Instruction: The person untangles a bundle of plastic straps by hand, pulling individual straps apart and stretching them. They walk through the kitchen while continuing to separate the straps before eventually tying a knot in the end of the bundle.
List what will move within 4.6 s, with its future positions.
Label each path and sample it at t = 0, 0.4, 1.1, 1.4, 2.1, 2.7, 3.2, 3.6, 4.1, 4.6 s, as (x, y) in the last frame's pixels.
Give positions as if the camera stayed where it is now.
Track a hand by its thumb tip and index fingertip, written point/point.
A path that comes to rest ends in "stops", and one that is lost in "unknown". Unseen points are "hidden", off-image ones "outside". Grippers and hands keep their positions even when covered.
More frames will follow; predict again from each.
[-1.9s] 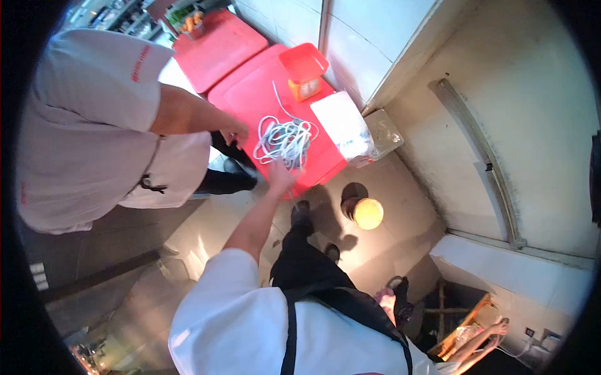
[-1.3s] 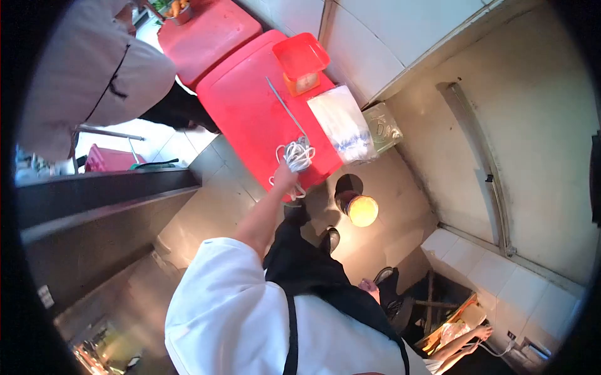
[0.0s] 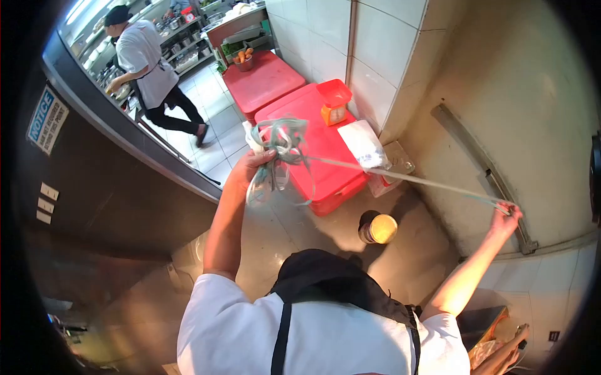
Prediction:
bundle of white and green plastic straps: (279, 152) (302, 151) (387, 235) (420, 246) (436, 247) (412, 204) (402, 175) (380, 150) (343, 161) (356, 142)
left hand: (274, 153)/(278, 146) (294, 153)/(302, 140) (355, 219)/(365, 206) (376, 197)/(380, 189) (308, 112)/(322, 112) (416, 193)/(432, 166) (279, 76)/(284, 81) (222, 66)/(222, 72) (237, 57)/(242, 54) (341, 1)/(348, 4)
right hand: (520, 208)/(515, 208) (529, 227)/(523, 226) (427, 246)/(423, 245) (475, 282)/(471, 283) (503, 300)/(494, 293) (427, 219)/(418, 205) (489, 195)/(484, 194) (504, 215)/(499, 213) (466, 221)/(466, 215) (362, 130)/(369, 122)

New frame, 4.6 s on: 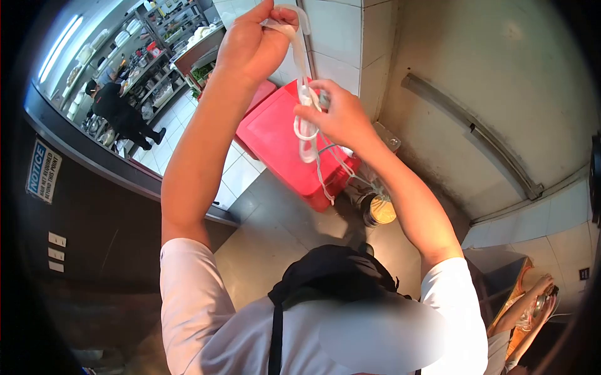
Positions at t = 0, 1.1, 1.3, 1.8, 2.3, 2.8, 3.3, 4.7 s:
bundle of white and green plastic straps: (308, 117) (320, 119) (323, 119) (338, 99) (341, 94) (342, 92) (332, 109) (314, 157)

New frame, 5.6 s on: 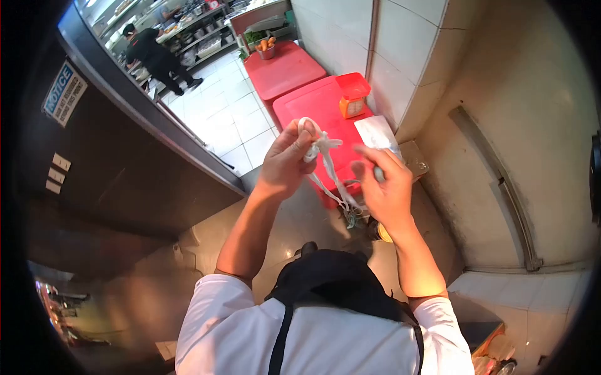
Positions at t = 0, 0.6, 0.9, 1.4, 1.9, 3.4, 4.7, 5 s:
bundle of white and green plastic straps: (331, 171) (260, 206) (238, 211) (153, 236) (127, 246) (138, 244) (135, 242) (127, 241)
left hand: (305, 129)/(310, 133) (243, 192)/(252, 187) (201, 192)/(210, 191) (134, 224)/(137, 218) (113, 243)/(116, 241) (123, 241)/(125, 240) (119, 242)/(123, 240) (117, 245)/(120, 241)
right hand: (356, 164)/(359, 153) (257, 180)/(262, 178) (223, 183)/(228, 179) (138, 218)/(142, 215) (111, 230)/(118, 233) (126, 238)/(128, 236) (131, 239)/(128, 234) (130, 243)/(131, 239)

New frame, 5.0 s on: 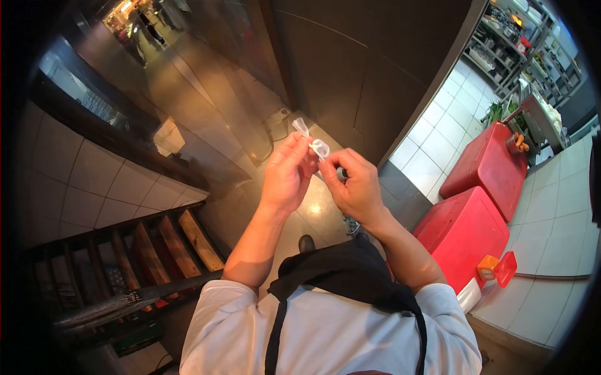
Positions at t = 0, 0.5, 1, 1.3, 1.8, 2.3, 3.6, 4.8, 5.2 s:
bundle of white and green plastic straps: (321, 159) (281, 172) (310, 165) (312, 171) (333, 182) (321, 177) (309, 213) (277, 214) (248, 216)
left hand: (301, 137)/(311, 141) (204, 113)/(213, 113) (183, 98)/(190, 95) (255, 76)/(269, 76) (340, 156)/(340, 151) (297, 136)/(308, 145) (282, 185)/(285, 203) (205, 190)/(216, 197) (168, 187)/(171, 182)
right hand: (322, 167)/(328, 164) (338, 219)/(340, 224) (434, 159)/(433, 166) (346, 169)/(354, 151) (335, 147)/(342, 149) (358, 149)/(358, 147) (364, 169)/(364, 163) (410, 166)/(410, 173) (377, 199)/(379, 201)

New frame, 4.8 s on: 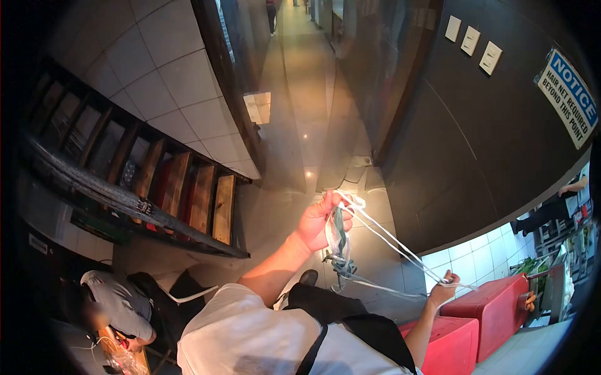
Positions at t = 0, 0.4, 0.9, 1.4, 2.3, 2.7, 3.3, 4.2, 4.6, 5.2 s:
bundle of white and green plastic straps: (346, 246) (330, 233) (285, 182) (283, 101) (317, 34) (287, 13) (270, 23) (240, 25) (231, 26) (234, 26)
left hand: (327, 192)/(335, 204) (288, 161)/(299, 160) (235, 130)/(241, 126) (240, 54)/(252, 40) (299, 12)/(299, 12) (264, 4)/(261, 5) (268, 20)/(269, 22) (229, 22)/(233, 22) (223, 24)/(226, 24) (228, 23)/(231, 23)
right hand: (452, 272)/(448, 277) (420, 282)/(419, 284) (429, 221)/(427, 226) (383, 115)/(380, 117) (333, 36)/(334, 33) (318, 15)/(317, 17) (268, 21)/(267, 22) (251, 23)/(251, 23) (231, 25)/(230, 26) (236, 28)/(236, 29)

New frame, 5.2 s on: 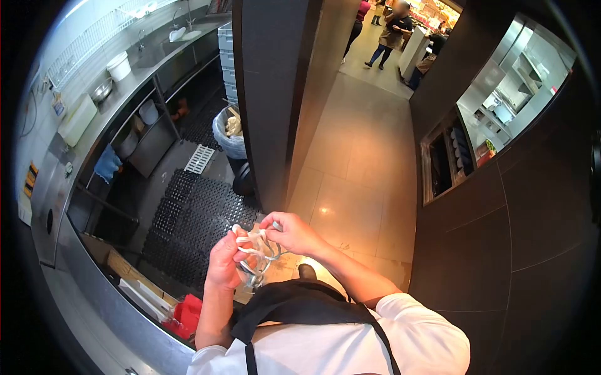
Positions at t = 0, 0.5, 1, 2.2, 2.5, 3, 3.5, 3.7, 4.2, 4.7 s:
bundle of white and green plastic straps: (256, 251) (267, 246) (262, 242) (231, 253) (222, 254) (278, 256) (278, 256) (273, 250) (259, 245) (258, 232)
left hand: (228, 231)/(243, 239) (228, 228)/(242, 237) (181, 222)/(189, 231) (101, 235)/(108, 244) (109, 225)/(119, 229) (274, 233)/(278, 242) (261, 229)/(267, 238) (258, 224)/(264, 233) (238, 207)/(244, 212) (191, 197)/(199, 199)
right hand: (264, 233)/(263, 231) (295, 211)/(292, 210) (339, 209)/(330, 210) (410, 197)/(407, 195) (396, 199)/(405, 193) (276, 259)/(271, 234) (285, 234)/(284, 234) (288, 227)/(289, 231) (265, 235)/(266, 234) (308, 206)/(310, 210)

